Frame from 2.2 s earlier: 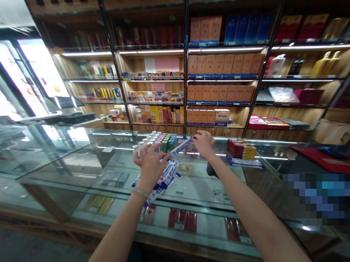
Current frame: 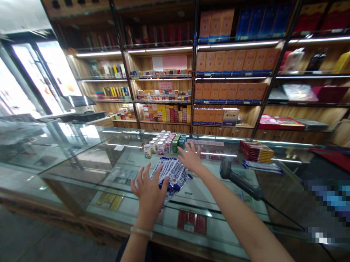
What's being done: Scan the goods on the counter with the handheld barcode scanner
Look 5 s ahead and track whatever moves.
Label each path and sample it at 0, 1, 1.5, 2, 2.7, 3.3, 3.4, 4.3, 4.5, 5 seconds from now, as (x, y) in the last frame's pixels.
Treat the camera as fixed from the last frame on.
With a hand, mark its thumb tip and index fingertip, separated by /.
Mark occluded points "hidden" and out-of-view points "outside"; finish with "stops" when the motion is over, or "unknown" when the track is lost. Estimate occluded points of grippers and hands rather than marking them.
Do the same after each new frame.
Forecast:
long blue and white snack packet: hidden hidden hidden hidden (258, 159) (259, 159) (259, 159) (257, 147) (253, 143) (230, 139)
left hand: (164, 177)/(161, 168) (211, 159)/(207, 149) (239, 154)/(236, 144) (256, 147)/(250, 139) (249, 155)/(242, 150) (250, 157)/(244, 152) (250, 158)/(244, 152) (244, 146)/(242, 146) (239, 142)/(237, 141) (217, 137)/(214, 136)
right hand: (178, 156)/(178, 148) (218, 151)/(217, 141) (254, 151)/(253, 142) (271, 148)/(270, 142) (273, 157)/(271, 153) (272, 158)/(272, 155) (273, 158)/(273, 154) (275, 148)/(272, 148) (270, 143)/(267, 145) (247, 138)/(245, 141)

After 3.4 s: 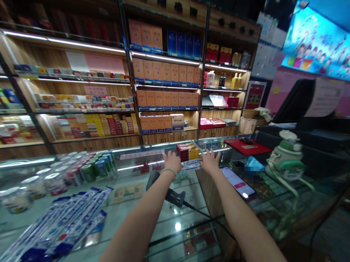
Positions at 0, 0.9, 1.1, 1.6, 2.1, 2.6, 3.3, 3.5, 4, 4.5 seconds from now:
long blue and white snack packet: (191, 164) (185, 155) (180, 152) (157, 154) (150, 156) (150, 162) (147, 164) (147, 165) (145, 166) (146, 168)
left hand: (183, 166)/(179, 161) (173, 157)/(173, 157) (167, 154)/(167, 153) (142, 154)/(141, 153) (134, 158)/(134, 157) (132, 161)/(133, 163) (136, 163)/(135, 160) (141, 170)/(139, 158) (138, 168)/(139, 168) (138, 169)/(140, 166)
right hand: (201, 160)/(201, 156) (198, 152)/(197, 152) (194, 149)/(193, 151) (174, 149)/(174, 152) (166, 151)/(167, 154) (166, 157)/(167, 159) (157, 166)/(157, 161) (158, 166)/(157, 161) (156, 167)/(156, 163) (156, 165)/(157, 165)

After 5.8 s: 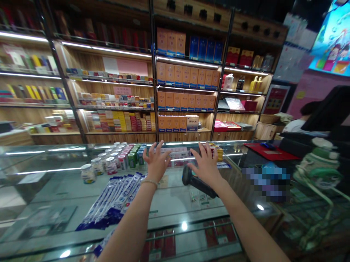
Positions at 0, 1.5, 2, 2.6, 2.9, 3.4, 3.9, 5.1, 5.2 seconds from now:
black handheld barcode scanner: (197, 183) (193, 175) (193, 174) (193, 176) (199, 183) stops
right hand: (189, 164)/(191, 151) (194, 183)/(196, 174) (194, 181)/(196, 174) (189, 184)/(196, 175) (191, 163)/(196, 159) (184, 153)/(183, 147) (189, 155)/(186, 151) (193, 147)/(193, 148) (195, 146)/(195, 147)

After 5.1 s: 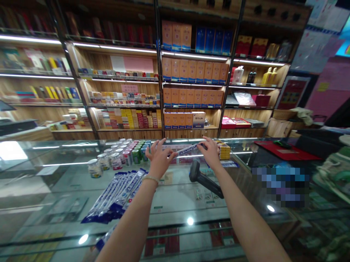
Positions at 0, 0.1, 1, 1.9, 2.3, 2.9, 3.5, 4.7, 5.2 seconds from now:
long blue and white snack packet: (185, 150) (186, 148) (180, 149) (138, 188) (137, 190) (139, 190) (141, 187) hidden hidden
left hand: (175, 153)/(172, 155) (174, 152)/(172, 153) (164, 156)/(163, 158) (120, 207)/(118, 217) (121, 209)/(118, 215) (122, 206)/(122, 200) (129, 198)/(129, 193) (174, 157)/(169, 143) (202, 149)/(198, 138)
right hand: (197, 144)/(197, 145) (199, 143)/(199, 144) (196, 141)/(195, 142) (148, 169)/(148, 169) (146, 172)/(146, 170) (146, 172)/(145, 171) (145, 172)/(145, 171) (185, 155)/(183, 141) (221, 145)/(220, 135)

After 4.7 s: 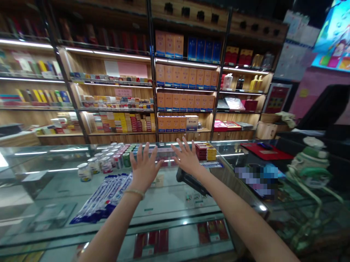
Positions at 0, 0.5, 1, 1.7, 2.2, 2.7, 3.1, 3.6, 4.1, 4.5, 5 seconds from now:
long blue and white snack packet: (211, 164) (211, 164) (211, 164) (208, 161) (208, 157) (193, 146) (175, 145) (174, 150) (175, 153) stops
left hand: (162, 160)/(158, 147) (189, 152)/(186, 142) (200, 156)/(196, 153) (199, 166)/(196, 162) (196, 158)/(196, 158) unknown
right hand: (173, 158)/(171, 145) (206, 148)/(206, 139) (215, 152)/(215, 145) (217, 164)/(216, 161) (217, 158)/(217, 158) (205, 146)/(206, 147) (189, 144)/(189, 146) (187, 149)/(188, 153) (186, 150)/(187, 155) (186, 149)/(186, 156) (184, 155)/(185, 153)

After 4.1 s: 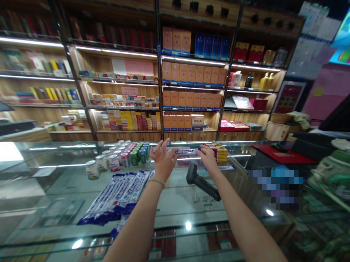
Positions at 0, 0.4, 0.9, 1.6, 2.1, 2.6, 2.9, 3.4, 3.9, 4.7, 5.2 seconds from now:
black handheld barcode scanner: (202, 183) (202, 183) (202, 183) (202, 183) (202, 183) (202, 183) (197, 176) (195, 172) (197, 172) (201, 171) (201, 178)
right hand: (196, 149)/(196, 154) (196, 148)/(196, 155) (194, 154)/(194, 153) (194, 153)/(194, 155) (194, 151)/(196, 148) (192, 184)/(199, 167) (194, 183)/(198, 175) (195, 182)/(196, 170) (195, 182)/(199, 173) (200, 178)/(203, 172) (194, 172)/(202, 166)

